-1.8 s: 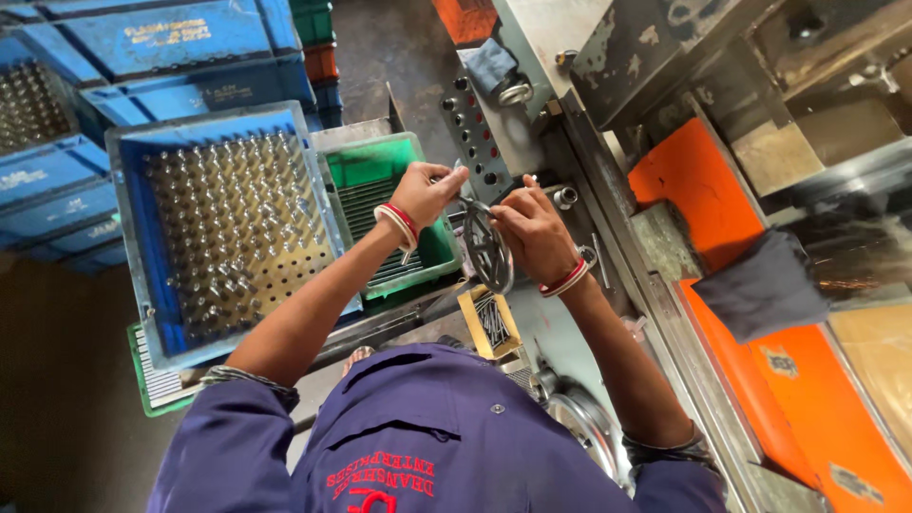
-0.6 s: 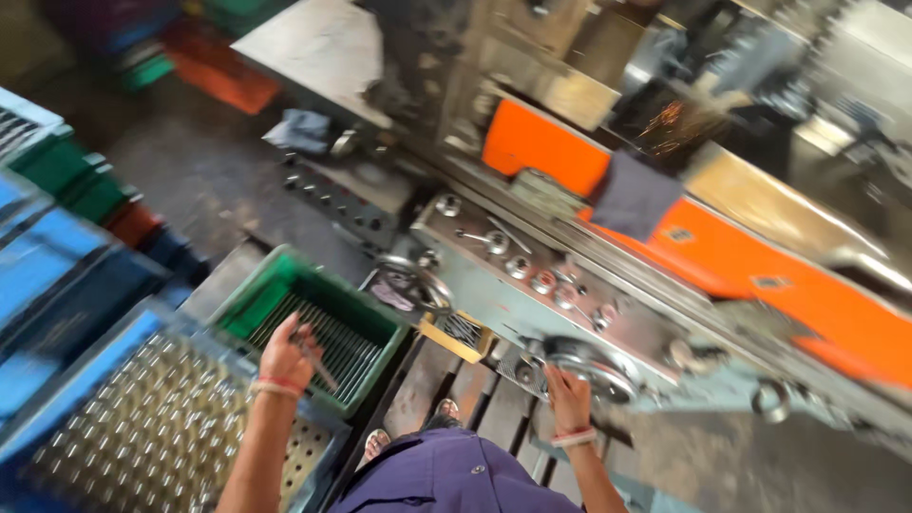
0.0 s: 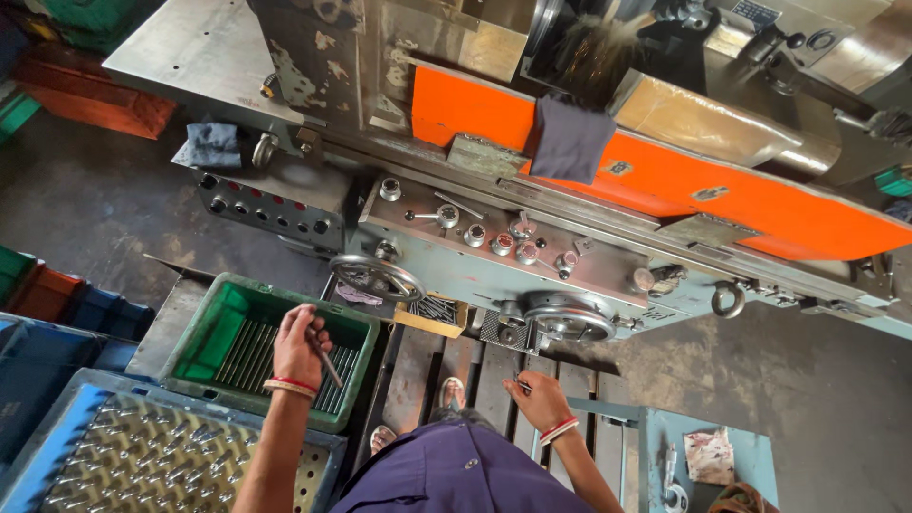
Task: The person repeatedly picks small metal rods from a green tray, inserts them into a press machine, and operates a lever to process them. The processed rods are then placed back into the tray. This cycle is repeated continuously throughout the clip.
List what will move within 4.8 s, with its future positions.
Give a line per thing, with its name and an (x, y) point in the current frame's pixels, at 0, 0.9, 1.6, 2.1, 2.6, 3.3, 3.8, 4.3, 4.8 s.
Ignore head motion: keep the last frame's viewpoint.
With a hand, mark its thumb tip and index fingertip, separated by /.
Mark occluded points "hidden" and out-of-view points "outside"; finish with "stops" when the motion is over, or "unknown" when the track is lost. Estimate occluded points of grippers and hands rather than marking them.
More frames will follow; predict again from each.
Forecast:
small steel rod: (328, 365) (495, 43) (596, 101) (591, 108) (606, 93) (627, 73) (620, 72) stops
long metal lever with wrapped grip: (812, 88) (812, 88) (830, 98) (835, 99) (828, 98) (838, 106) stops
left hand: (306, 301)/(309, 298) outside (623, 48)/(620, 53) (621, 63)/(618, 65) (625, 48)/(621, 50) outside/(625, 8) outside/(616, 13) outside/(613, 19) outside/(615, 9)
right hand: (503, 380)/(517, 386) (908, 157)/outside outside outside outside outside outside stops

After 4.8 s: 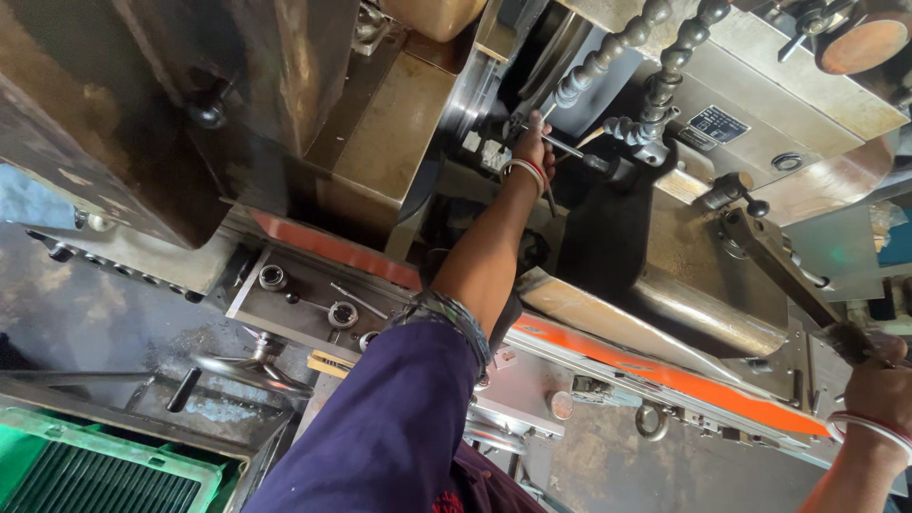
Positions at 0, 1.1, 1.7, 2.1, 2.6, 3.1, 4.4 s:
small steel rod: (550, 200) hidden (556, 142) (550, 142) (461, 193) hidden hidden
small steel rod: (561, 145) hidden (525, 144) (537, 160) hidden hidden outside
small metal clamp collar: hidden hidden (514, 126) (506, 123) (414, 166) hidden hidden
small metal clamp collar: (520, 124) hidden (492, 143) (489, 147) (325, 200) outside outside
left hand: (541, 95)/(558, 117) (524, 119)/(528, 130) (521, 106)/(524, 103) (534, 115)/(536, 112) (373, 210)/(349, 170) outside/(23, 391) outside
right hand: (894, 353)/(879, 380) (862, 340)/(854, 365) (871, 375)/(864, 405) (848, 399)/(874, 401) (306, 339)/(297, 307) (115, 407)/(126, 406) outside

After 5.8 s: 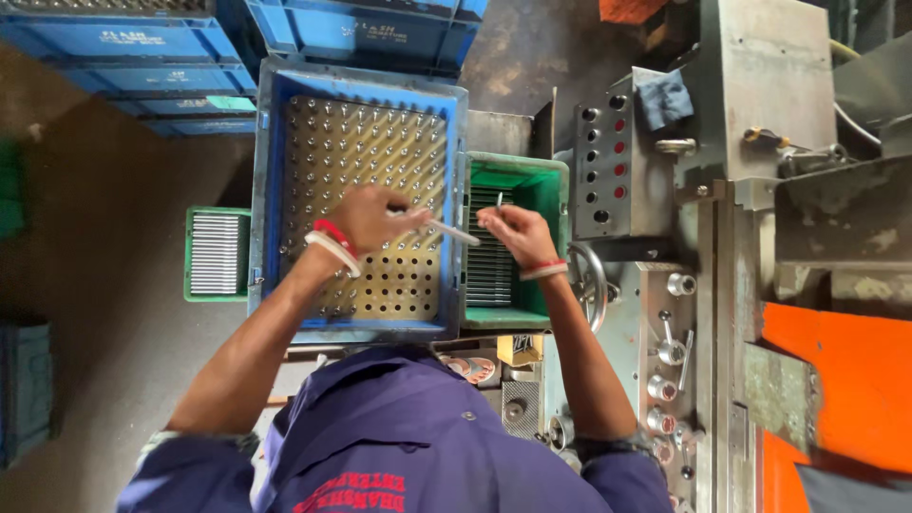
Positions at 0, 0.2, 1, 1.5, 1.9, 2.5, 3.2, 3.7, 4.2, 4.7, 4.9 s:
small steel rod: (450, 231) (500, 229) (576, 265) (576, 305) (532, 301) (483, 297) (484, 301) (576, 263) (781, 405) outside outside
small metal clamp collar: (398, 211) (437, 223) (576, 265) (567, 279) (598, 292) (501, 261) (503, 268) hidden hidden hidden hidden
thin metal hex key: (499, 202) (534, 241) hidden hidden hidden hidden hidden hidden hidden hidden hidden
left hand: (427, 217)/(413, 225) (478, 183)/(465, 215) (609, 281)/(594, 265) (595, 295)/(570, 309) (638, 306)/(606, 319) (531, 236)/(530, 240) (530, 248)/(531, 250) (637, 228)/(633, 230) outside outside outside
right hand: (486, 213)/(478, 210) (529, 256)/(522, 259) (583, 337)/(579, 341) (587, 349)/(595, 338) (600, 360)/(586, 393) (590, 506)/outside (560, 487)/(536, 506) outside outside outside outside

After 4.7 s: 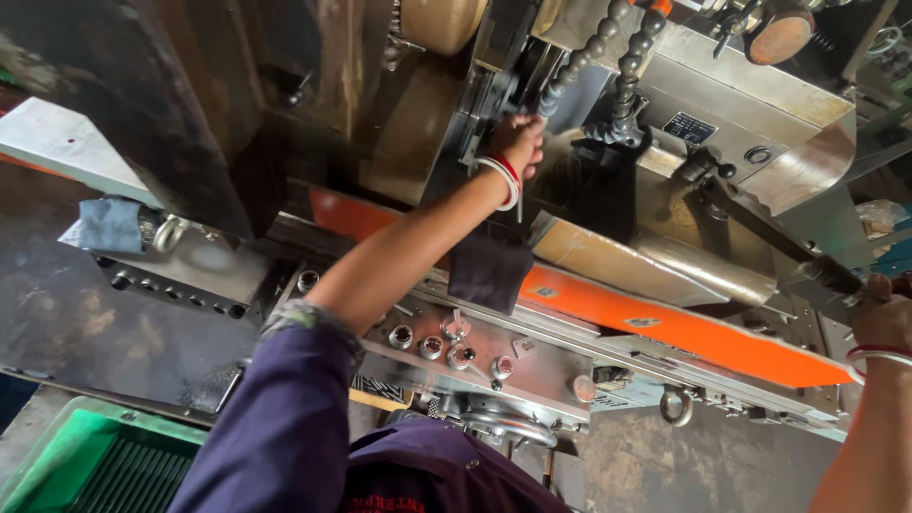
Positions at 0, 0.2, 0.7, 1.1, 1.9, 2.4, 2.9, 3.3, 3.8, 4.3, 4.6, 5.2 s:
small steel rod: hidden hidden hidden (550, 139) (566, 144) (557, 141) (552, 144) (548, 147) (543, 150) (542, 166) (539, 152) (533, 145)
small steel rod: (520, 202) (522, 217) hidden hidden (550, 190) (549, 189) (562, 187) (556, 169) (547, 143) (555, 161) (547, 145) (551, 139)
small metal clamp collar: hidden hidden hidden (506, 124) (526, 129) (518, 129) (514, 136) (507, 140) (498, 146) (505, 160) (497, 147) (497, 147)
small metal clamp collar: hidden hidden hidden hidden hidden hidden hidden hidden (513, 125) (524, 145) (515, 131) (516, 124)
left hand: (545, 106)/(544, 111) (555, 131)/(554, 138) (558, 186)/(557, 187) (559, 154)/(557, 161) (546, 105)/(553, 123) (534, 101)/(551, 117) (537, 114)/(535, 132) (526, 127)/(525, 148) (516, 117)/(521, 121) (524, 128)/(532, 129) (520, 117)/(522, 120) (514, 113)/(515, 111)
right hand: (875, 261)/(872, 283) (857, 258)/(865, 303) (864, 264)/(859, 296) (863, 261)/(857, 281) (871, 296)/(865, 330) (873, 297)/(863, 320) (849, 301)/(853, 338) (854, 274)/(846, 298) (859, 270)/(852, 284) (866, 262)/(863, 279) (865, 259)/(860, 274) (851, 280)/(852, 311)

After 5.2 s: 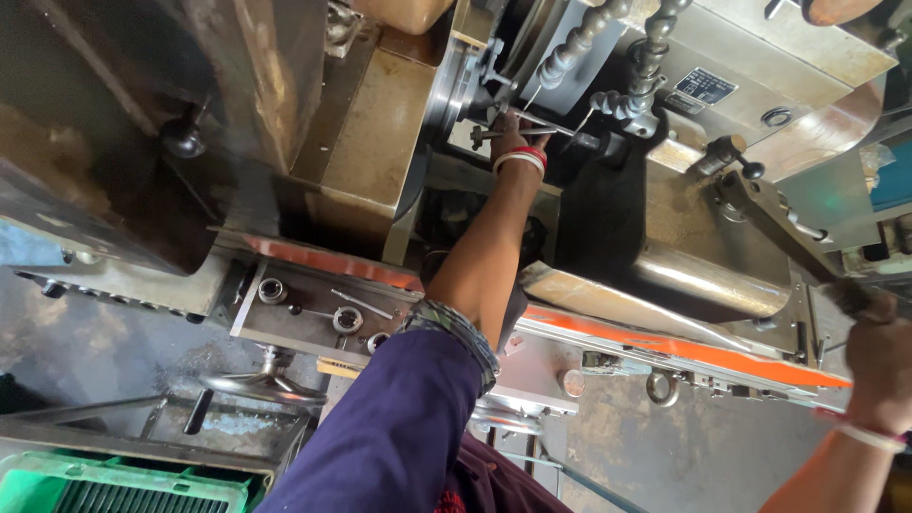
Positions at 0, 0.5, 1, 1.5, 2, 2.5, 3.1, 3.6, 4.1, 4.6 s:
small steel rod: (524, 133) (522, 144) (402, 229) (241, 343) (13, 504) outside hidden hidden hidden hidden
small metal clamp collar: (482, 135) (477, 136) (393, 213) (50, 420) outside hidden hidden hidden hidden outside
thin metal hex key: hidden hidden hidden (165, 402) hidden hidden hidden hidden hidden outside
left hand: (502, 93)/(503, 90) (507, 92)/(523, 95) (419, 217)/(381, 166) (64, 391)/(91, 408) outside/(22, 491) outside outside outside outside outside
right hand: (879, 302)/(871, 329) (867, 317)/outside (313, 374)/(305, 348) (163, 419)/(175, 398) outside outside outside outside outside outside

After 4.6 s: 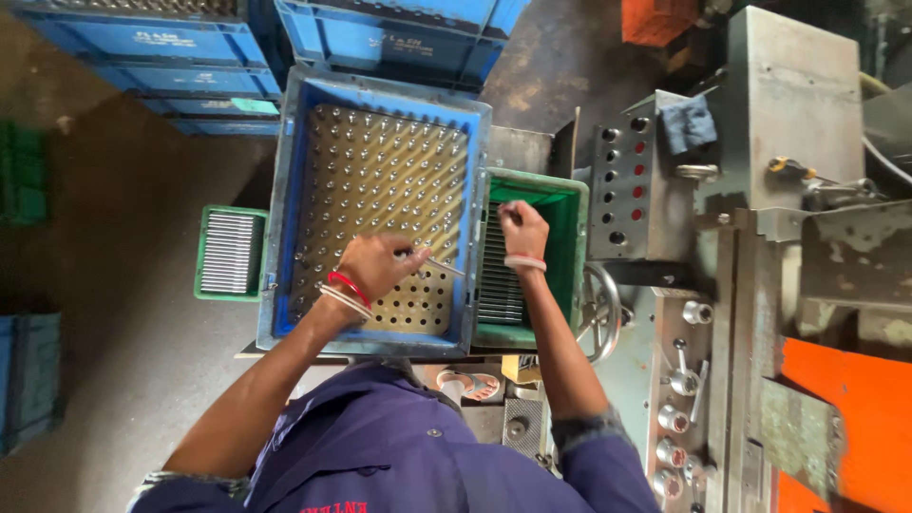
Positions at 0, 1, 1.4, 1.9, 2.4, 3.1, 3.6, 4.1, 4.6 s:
small steel rod: (442, 265) (601, 269) (607, 316) (547, 308) (497, 302) outside outside hidden hidden
small metal clamp collar: (400, 255) (602, 267) (599, 287) (620, 308) hidden hidden hidden hidden hidden
left hand: (431, 252)/(415, 250) (633, 280)/(623, 261) (635, 302)/(612, 317) (658, 328)/(636, 338) (546, 240)/(543, 240) outside outside outside outside
right hand: (495, 200)/(497, 196) (586, 346)/(593, 346) (624, 364)/(632, 355) (616, 370)/(606, 408) (608, 490)/outside outside outside outside outside

